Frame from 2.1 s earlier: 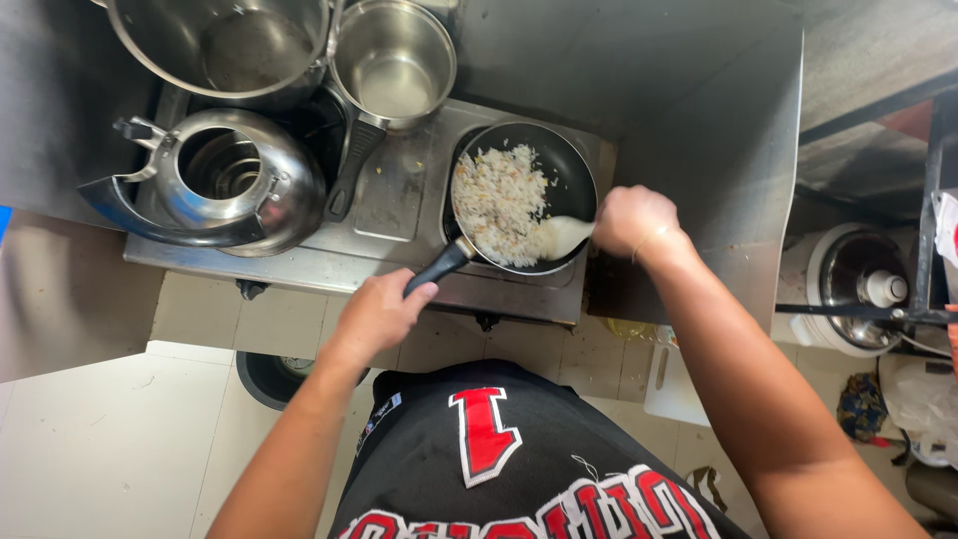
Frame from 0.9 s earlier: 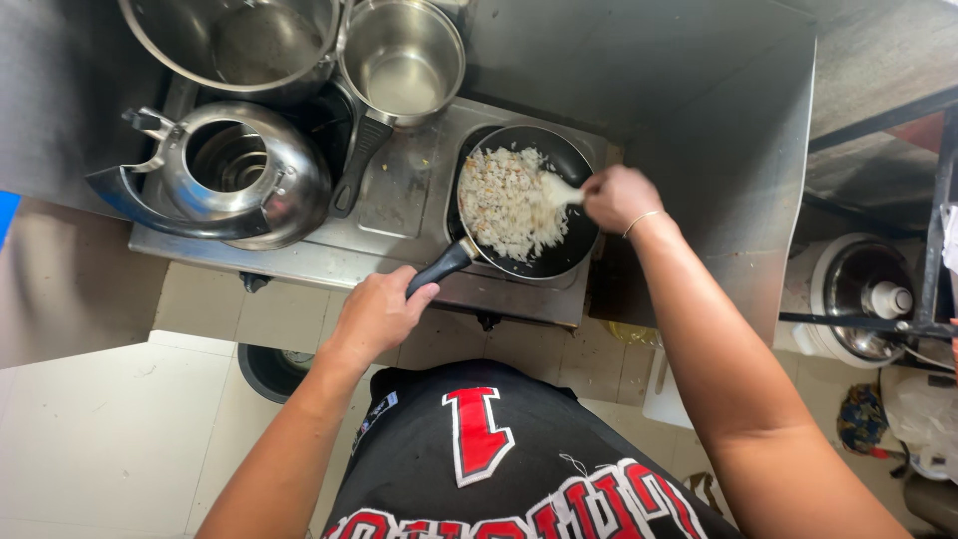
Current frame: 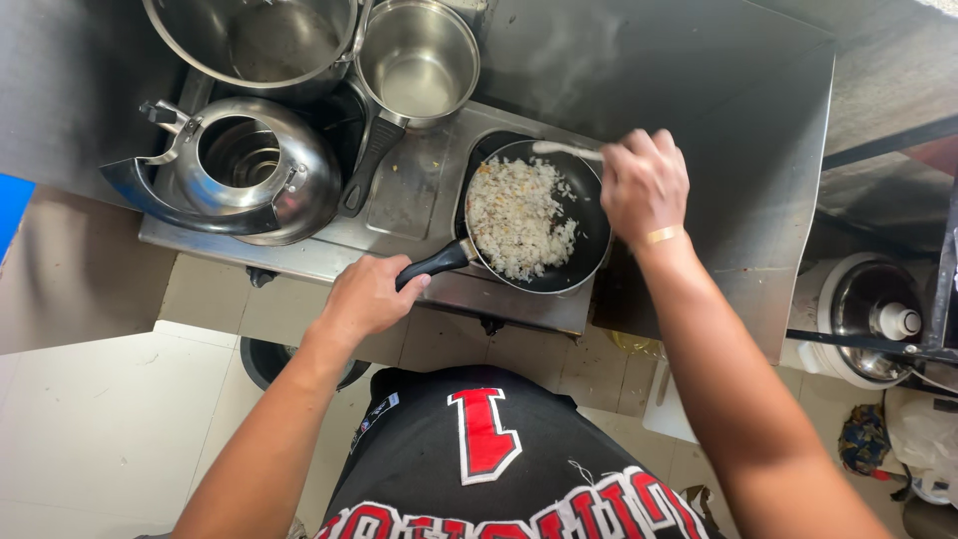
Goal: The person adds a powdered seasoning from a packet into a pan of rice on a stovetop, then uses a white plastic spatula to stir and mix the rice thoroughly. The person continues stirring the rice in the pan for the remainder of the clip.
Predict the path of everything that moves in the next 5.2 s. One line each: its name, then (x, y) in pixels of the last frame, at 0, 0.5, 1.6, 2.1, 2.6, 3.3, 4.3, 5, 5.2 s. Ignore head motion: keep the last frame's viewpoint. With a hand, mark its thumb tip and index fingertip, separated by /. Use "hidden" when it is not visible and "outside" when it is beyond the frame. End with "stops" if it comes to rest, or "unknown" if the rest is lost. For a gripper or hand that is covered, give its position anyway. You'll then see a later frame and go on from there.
white plastic spatula: (564, 150) (533, 199) (518, 219) (550, 270) (592, 276) (532, 225) (555, 246) (582, 199) (594, 195)
left hand: (426, 278)/(410, 281) (430, 261)/(407, 267) (431, 269)/(412, 277) (442, 301)/(419, 317) (447, 317)/(427, 324) (456, 329)/(441, 334) (452, 315)/(431, 319) (442, 305)/(420, 313) (440, 303)/(420, 311)
right hand: (610, 158)/(605, 160) (574, 189)/(565, 187) (551, 203)/(542, 209) (594, 272)/(595, 271) (630, 276)/(631, 281) (556, 248)/(556, 255) (592, 254)/(581, 251) (618, 234)/(611, 226) (633, 213)/(627, 206)

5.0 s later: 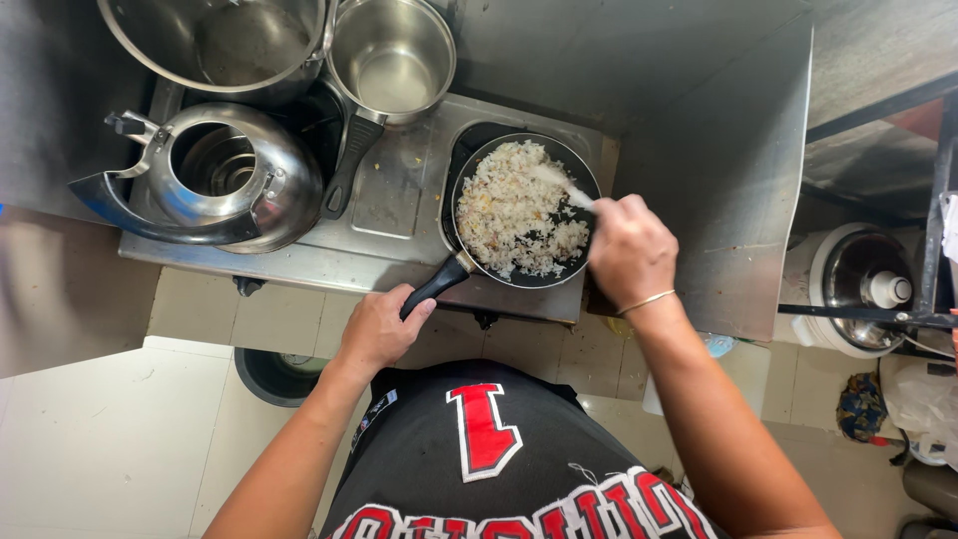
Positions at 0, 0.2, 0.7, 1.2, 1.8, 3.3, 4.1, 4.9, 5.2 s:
white plastic spatula: (566, 186) (580, 181) (550, 211) (570, 144) (540, 202) (527, 183) (545, 183) (587, 163) (571, 225)
left hand: (431, 302)/(410, 311) (429, 300)/(410, 309) (427, 295)/(410, 307) (420, 283)/(407, 292) (416, 280)/(402, 285) (422, 282)/(411, 282) stops
right hand: (604, 220)/(597, 211) (620, 197)/(614, 190) (585, 227)/(573, 226) (611, 177)/(604, 166) (573, 212)/(561, 212) (578, 212)/(563, 188) (569, 221)/(573, 226) (625, 177)/(627, 178) (607, 226)/(615, 223)

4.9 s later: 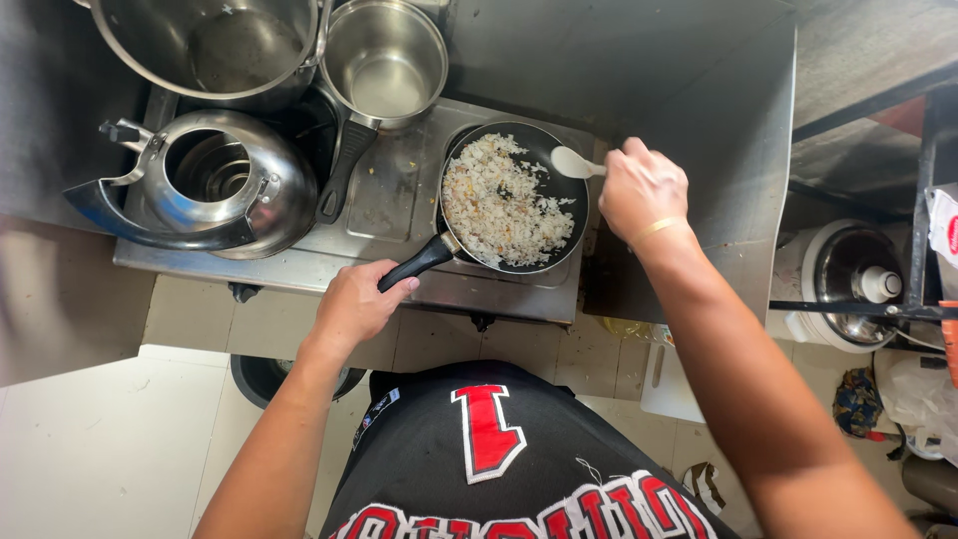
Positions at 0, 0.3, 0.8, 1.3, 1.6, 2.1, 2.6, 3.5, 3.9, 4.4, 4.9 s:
white plastic spatula: (575, 165) (561, 227) (544, 212) (568, 183) (531, 212) (552, 204) (567, 170) (539, 177) (538, 136) (527, 191) (540, 181)
right hand: (612, 177)/(614, 178) (596, 226)/(604, 224) (573, 230)/(567, 241) (601, 202)/(599, 206) (559, 218)/(551, 220) (586, 228)/(576, 234) (603, 182)/(601, 185) (580, 209)/(577, 199) (585, 147)/(578, 139) (561, 194)/(545, 191) (581, 195)/(570, 185)

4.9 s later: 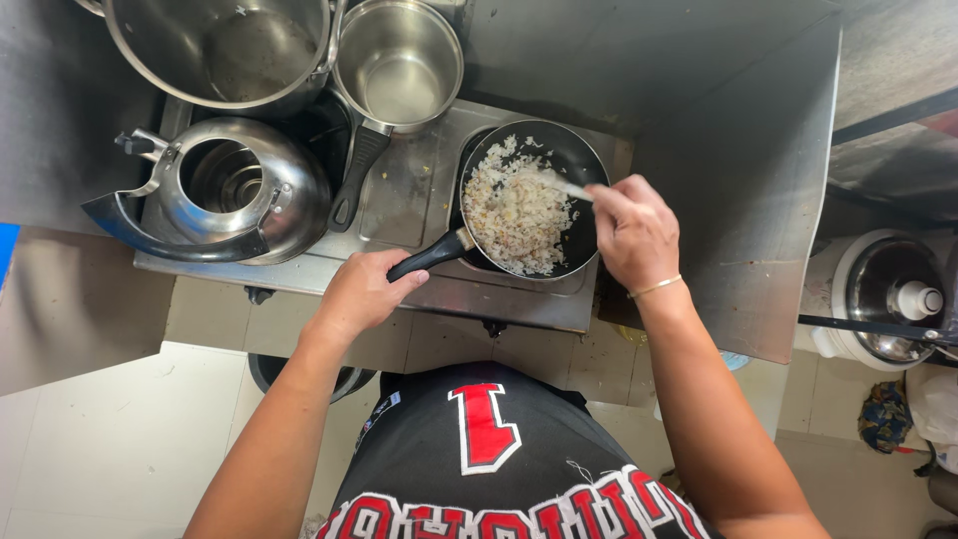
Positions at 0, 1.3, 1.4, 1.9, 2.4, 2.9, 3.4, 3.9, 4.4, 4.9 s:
white plastic spatula: (560, 186) (537, 188) (546, 179) (539, 159) (561, 162) (520, 187) (555, 178) (574, 169) (550, 229) (576, 195)
left hand: (424, 275)/(414, 272) (425, 281)/(403, 289) (425, 281)/(403, 287) (448, 248)/(435, 239) (485, 204)/(484, 206) (436, 254)/(412, 261) (391, 262)/(386, 253) (430, 272)/(406, 265) (444, 282)/(413, 289) (436, 287)/(411, 297)
right hand: (602, 202)/(592, 192) (587, 196)/(580, 186) (588, 184)/(581, 178) (590, 176)/(582, 165) (613, 185)/(606, 176) (556, 177)/(545, 177) (608, 187)/(596, 186) (616, 197)/(611, 184) (565, 237)/(561, 238) (601, 221)/(598, 224)

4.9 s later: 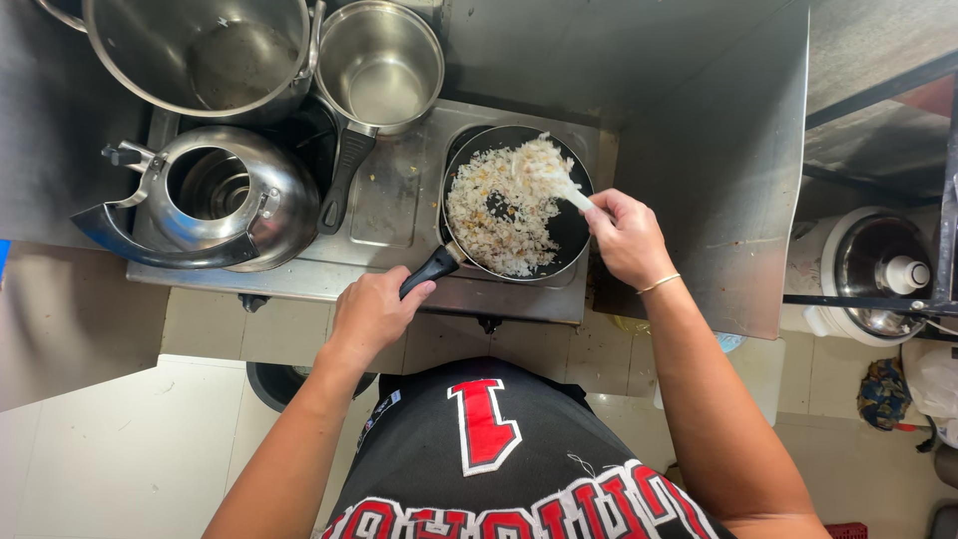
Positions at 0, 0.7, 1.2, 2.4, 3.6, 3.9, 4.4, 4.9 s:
white plastic spatula: (563, 187) (546, 246) (550, 207) (508, 229) (506, 249) (481, 218) (529, 216) (523, 138)
left hand: (431, 285)/(407, 297) (436, 289)/(411, 298) (435, 296)/(414, 307) (462, 311)/(445, 324) (455, 313)/(442, 318) (460, 316)/(446, 322) (446, 308)/(434, 318) (424, 285)/(406, 293)
right hand: (589, 211)/(587, 215) (578, 251)/(575, 252) (581, 239)/(576, 249) (539, 252)/(534, 265) (550, 259)/(543, 262) (502, 241)/(495, 254) (554, 245)/(545, 251) (570, 149)/(556, 140)

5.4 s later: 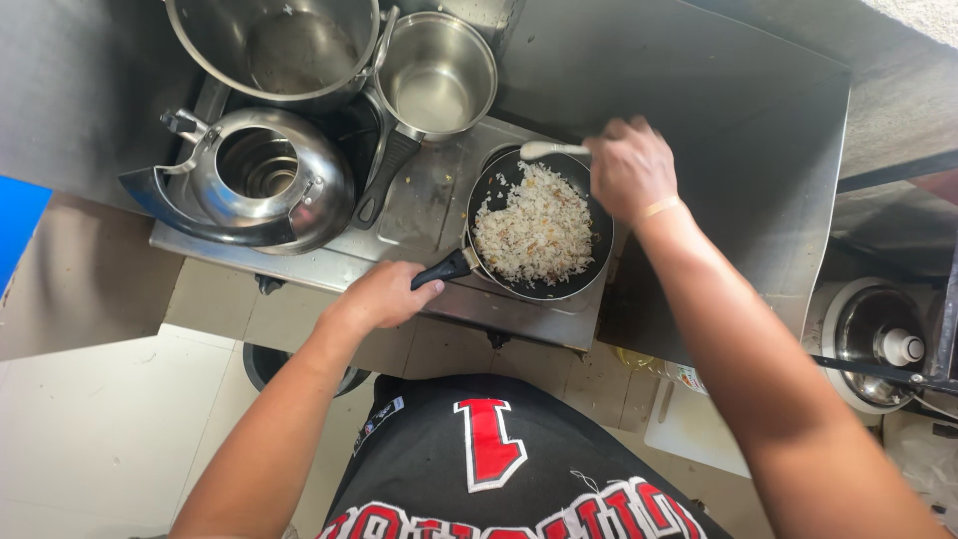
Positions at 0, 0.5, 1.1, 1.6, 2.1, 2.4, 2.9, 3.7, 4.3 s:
white plastic spatula: (549, 150) (518, 230) (564, 190) (553, 252) (581, 219) (554, 234) (546, 271) (555, 271) (534, 270)
left hand: (441, 286)/(420, 292) (438, 276)/(409, 291) (440, 290)/(415, 305) (459, 300)/(440, 319) (461, 304)/(442, 322) stops
right hand: (599, 157)/(585, 149) (539, 205)/(532, 211) (615, 192)/(604, 185) (580, 282)/(576, 272) (595, 253)/(590, 240) (580, 275)/(576, 261) (582, 291)/(579, 282) (598, 284)/(588, 289) (575, 286)/(571, 285)

